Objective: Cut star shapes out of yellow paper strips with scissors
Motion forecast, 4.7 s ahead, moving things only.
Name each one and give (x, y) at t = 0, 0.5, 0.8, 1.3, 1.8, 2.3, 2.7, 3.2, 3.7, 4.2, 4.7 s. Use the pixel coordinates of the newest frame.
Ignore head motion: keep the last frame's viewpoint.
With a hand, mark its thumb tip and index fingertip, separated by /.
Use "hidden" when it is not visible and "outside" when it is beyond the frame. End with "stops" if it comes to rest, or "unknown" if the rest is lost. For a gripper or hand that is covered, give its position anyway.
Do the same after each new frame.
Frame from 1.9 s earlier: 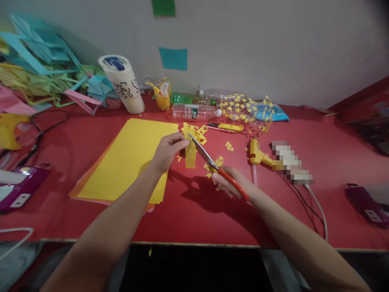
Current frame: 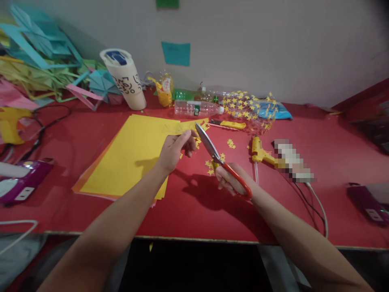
yellow paper strip with drawn stars: (181, 127) (174, 130) (177, 131) (175, 131) (171, 127) stops
left hand: (190, 130)/(196, 142) (187, 130)/(191, 139) (189, 131)/(191, 142) (189, 132)/(191, 143) (185, 133)/(186, 144) (187, 133)/(189, 143) (188, 134)/(190, 142) (188, 134)/(190, 142) (188, 134)/(189, 142) (187, 134)/(188, 143) (185, 138)/(183, 148)
right hand: (211, 167)/(222, 179) (207, 171)/(219, 180) (207, 169)/(218, 181) (207, 169)/(220, 181) (208, 171)/(220, 182) (210, 170)/(219, 181) (209, 171)/(219, 181) (209, 171)/(219, 182) (208, 172)/(220, 182) (208, 172)/(220, 182) (208, 176)/(223, 182)

